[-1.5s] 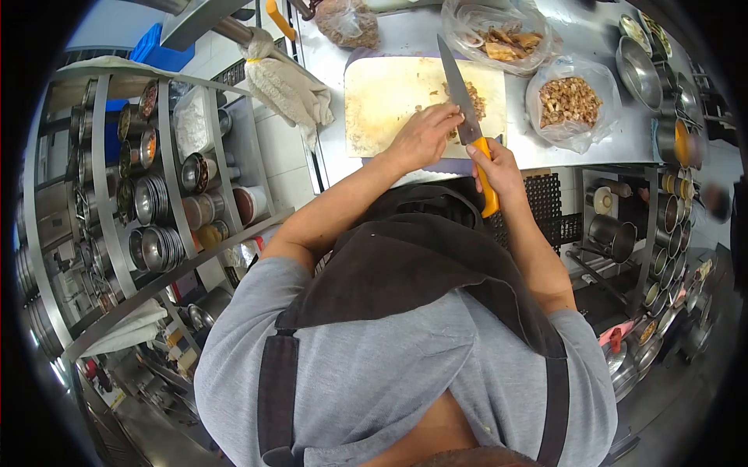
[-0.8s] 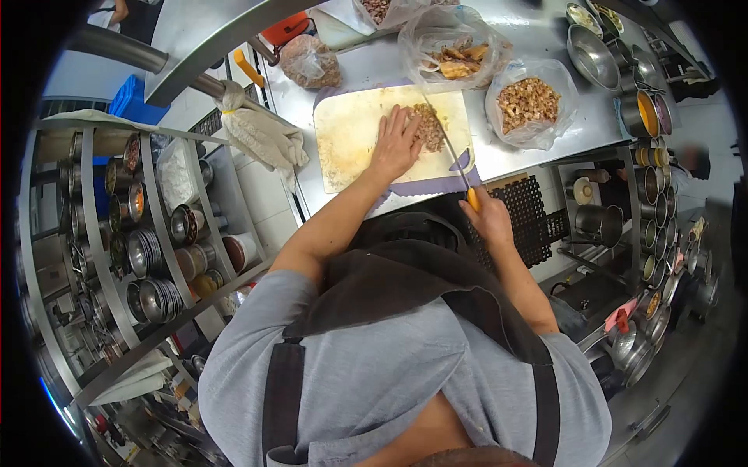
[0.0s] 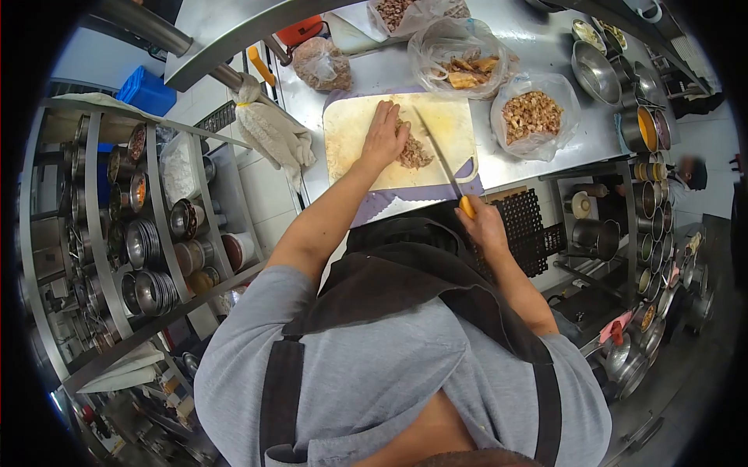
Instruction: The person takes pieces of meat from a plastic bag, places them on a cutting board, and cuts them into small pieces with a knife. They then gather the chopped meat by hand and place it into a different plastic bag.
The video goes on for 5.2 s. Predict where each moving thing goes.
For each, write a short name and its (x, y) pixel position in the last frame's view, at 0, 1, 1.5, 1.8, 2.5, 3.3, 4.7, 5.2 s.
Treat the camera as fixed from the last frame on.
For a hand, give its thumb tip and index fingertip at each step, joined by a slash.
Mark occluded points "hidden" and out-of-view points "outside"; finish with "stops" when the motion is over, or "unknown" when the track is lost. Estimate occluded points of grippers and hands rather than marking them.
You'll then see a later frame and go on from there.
large knife with orange handle: (446, 168) (410, 178) (441, 150) (453, 142) (543, 130) (447, 154) (455, 158) (435, 167)
handful of chopped meat: (413, 149) (380, 128) (377, 120) (389, 112) (559, 103) hidden hidden hidden
left hand: (408, 123)/(397, 104) (394, 118)/(382, 111) (361, 102)/(369, 96) (373, 94)/(382, 89) (567, 102)/(567, 94) (387, 80)/(381, 76) (371, 86)/(372, 85) (384, 79)/(384, 79)
right hand: (457, 208)/(465, 195) (420, 207)/(422, 181) (460, 188)/(459, 166) (467, 163)/(470, 144) (595, 189)/(602, 185) (473, 197)/(473, 171) (481, 207)/(483, 187) (472, 206)/(468, 184)

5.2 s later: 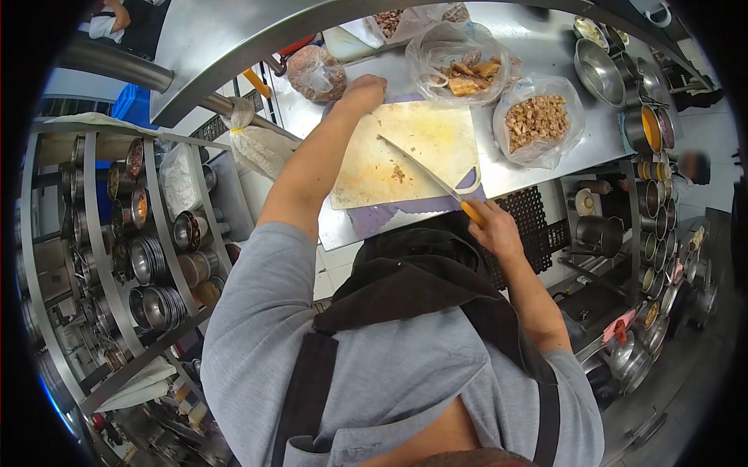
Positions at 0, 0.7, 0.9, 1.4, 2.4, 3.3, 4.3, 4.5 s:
large knife with orange handle: (437, 181) (433, 196) (456, 203) (428, 208) (552, 210) (475, 182) stops
small scraps of chopped meat: (399, 173) (399, 173) (399, 173) (398, 174) (537, 106) hidden hidden hidden
browned slab of meat: hidden hidden hidden hidden hidden hidden (435, 67) (445, 50)
left hand: (382, 87)/(382, 86) (374, 142)/(379, 138) (370, 139)/(373, 133) (401, 175)/(401, 161) (536, 103)/(541, 96) (442, 77)/(441, 70) (434, 74)/(433, 65) (455, 59)/(446, 49)
right hand: (475, 220)/(471, 197) (466, 240)/(466, 219) (474, 241)/(477, 222) (448, 243)/(453, 221) (537, 251)/(551, 241) (497, 225)/(501, 207) stops

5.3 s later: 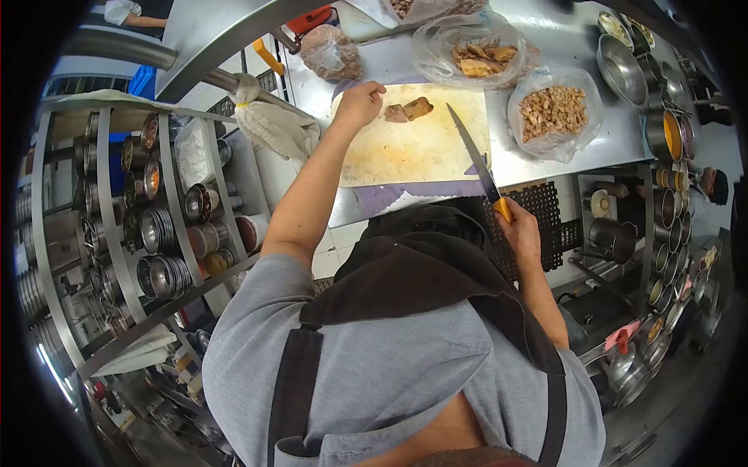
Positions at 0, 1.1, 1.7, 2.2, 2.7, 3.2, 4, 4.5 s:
large knife with orange handle: (482, 170) (477, 167) (447, 160) (405, 156) (381, 135) (386, 143) (380, 141) (376, 136)
browned slab of meat: (417, 109) (419, 143) (389, 152) stops
left hand: (383, 98)/(383, 91) (420, 145)/(415, 137) (378, 142)/(380, 130) (379, 149)/(380, 141) (377, 147)/(381, 140) (377, 149)/(377, 143) stops
right hand: (499, 213)/(504, 196) (486, 210)/(494, 192) (468, 192)/(472, 185) (435, 178)/(439, 174) (405, 153)/(410, 152) (417, 164)/(423, 164) (409, 162)/(416, 162) (403, 157)/(411, 155)

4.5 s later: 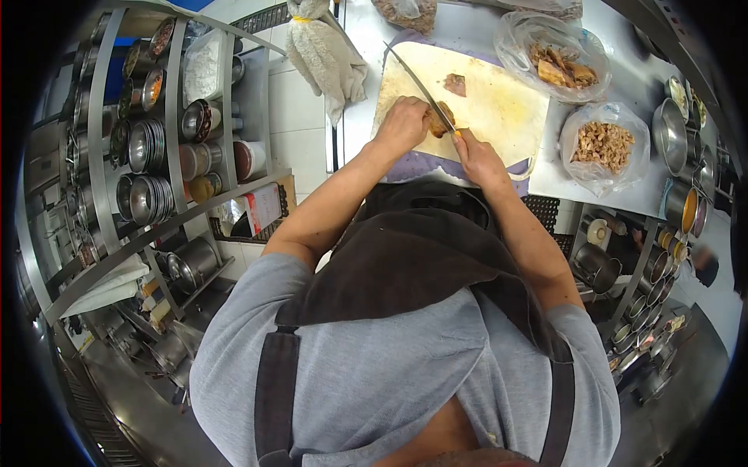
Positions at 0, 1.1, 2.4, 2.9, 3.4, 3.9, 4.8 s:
large knife with orange handle: (432, 102) (444, 121) (443, 114) (440, 107) (432, 107) (430, 103) (432, 112)
left hand: (427, 114)/(427, 108) (465, 74)/(457, 73) (460, 72)/(442, 73) (460, 63)/(442, 65) (449, 67)/(433, 70) (449, 64)/(434, 68) (446, 67)/(438, 64)
right hand: (456, 135)/(461, 134) (457, 149)/(466, 144) (461, 151)/(460, 133) (463, 149)/(463, 131) (459, 148)/(456, 130) (457, 145)/(456, 128) (462, 156)/(463, 138)

